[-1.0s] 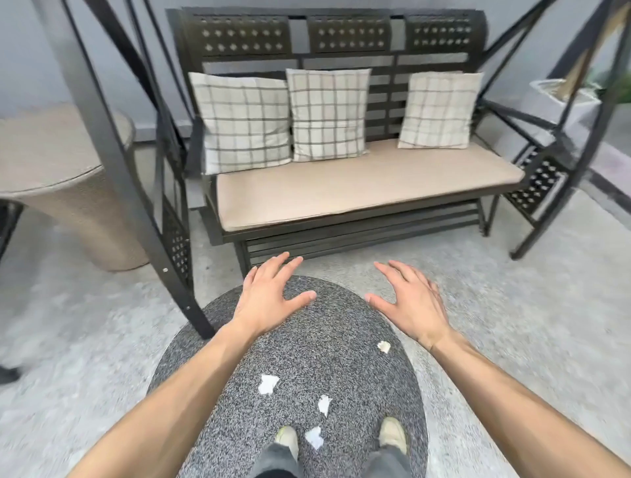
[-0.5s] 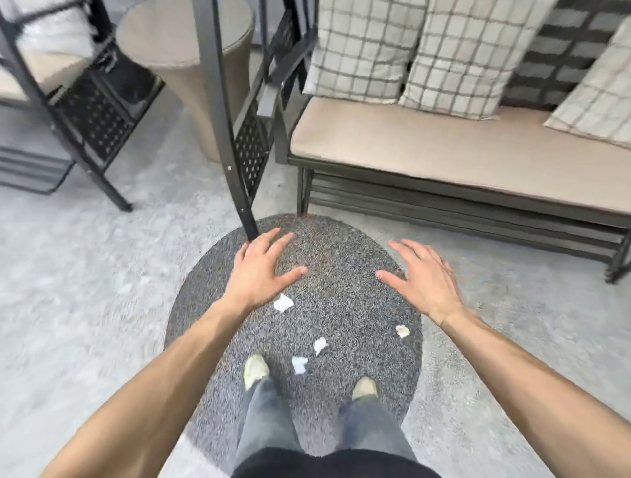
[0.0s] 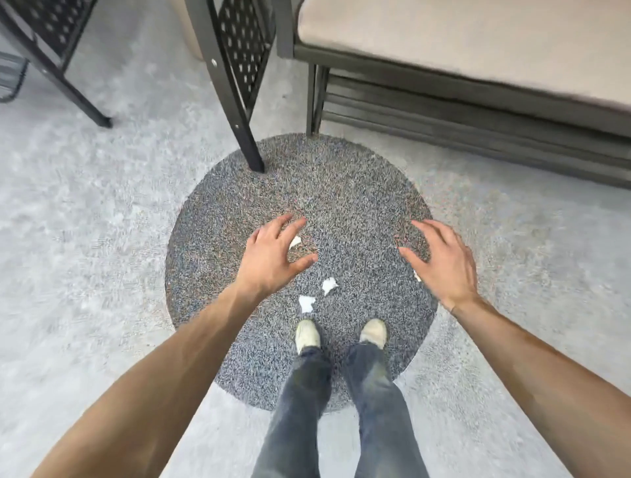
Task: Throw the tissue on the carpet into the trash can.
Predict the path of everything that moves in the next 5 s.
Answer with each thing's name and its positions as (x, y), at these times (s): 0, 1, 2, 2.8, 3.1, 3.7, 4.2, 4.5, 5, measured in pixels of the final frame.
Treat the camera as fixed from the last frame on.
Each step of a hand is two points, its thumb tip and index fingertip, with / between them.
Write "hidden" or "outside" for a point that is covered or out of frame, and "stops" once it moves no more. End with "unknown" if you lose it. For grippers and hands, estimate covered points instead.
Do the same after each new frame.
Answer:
crumpled white tissue: (295, 241) (295, 241) (295, 241) (295, 243) (269, 231) outside outside outside outside
crumpled white tissue: (307, 304) (307, 304) (308, 307) (282, 290) (246, 285) outside outside outside outside
small yellowish tissue: (417, 276) (418, 273) (300, 250) (291, 246) (284, 242) (18, 314) outside outside outside
left hand: (316, 256)/(304, 217) (327, 293)/(335, 283) (296, 303)/(313, 296) (276, 291)/(276, 288) (238, 291)/(235, 280) outside outside outside outside
right hand: (402, 250)/(416, 224) (412, 276)/(416, 269) (302, 251)/(297, 250) (303, 244)/(295, 238) (280, 233)/(271, 227) outside outside outside outside

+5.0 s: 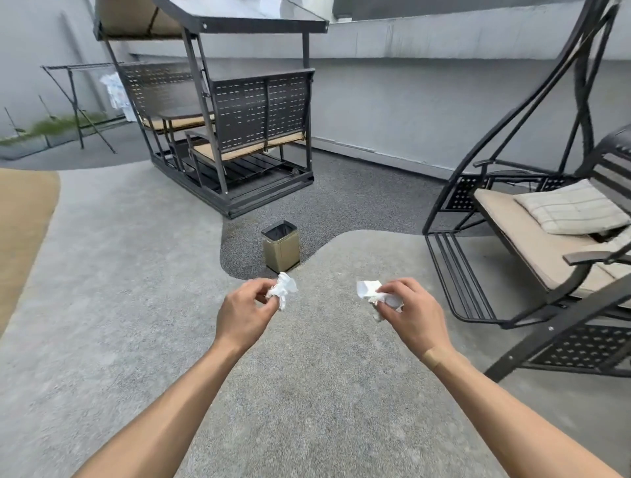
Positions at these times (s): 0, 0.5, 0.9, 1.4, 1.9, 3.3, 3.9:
crumpled white tissue: (372, 290) (332, 225) (305, 188) (303, 165) (304, 155) (282, 205) (284, 231)
crumpled white tissue: (282, 289) (271, 221) (260, 190) (267, 167) (271, 154) (267, 207) (274, 232)
small yellowish tissue: (378, 311) (336, 236) (307, 197) (306, 171) (306, 160) (283, 207) hidden
left hand: (276, 295)/(278, 287) (267, 228)/(268, 222) (256, 196)/(258, 191) (265, 170)/(266, 166) (270, 158)/(269, 154) (266, 208)/(265, 208) (274, 233)/(271, 232)
right hand: (376, 304)/(378, 294) (335, 234)/(336, 227) (307, 195)/(309, 188) (306, 168)/(306, 162) (306, 157)/(306, 154) (282, 204)/(283, 204) (284, 231)/(285, 230)

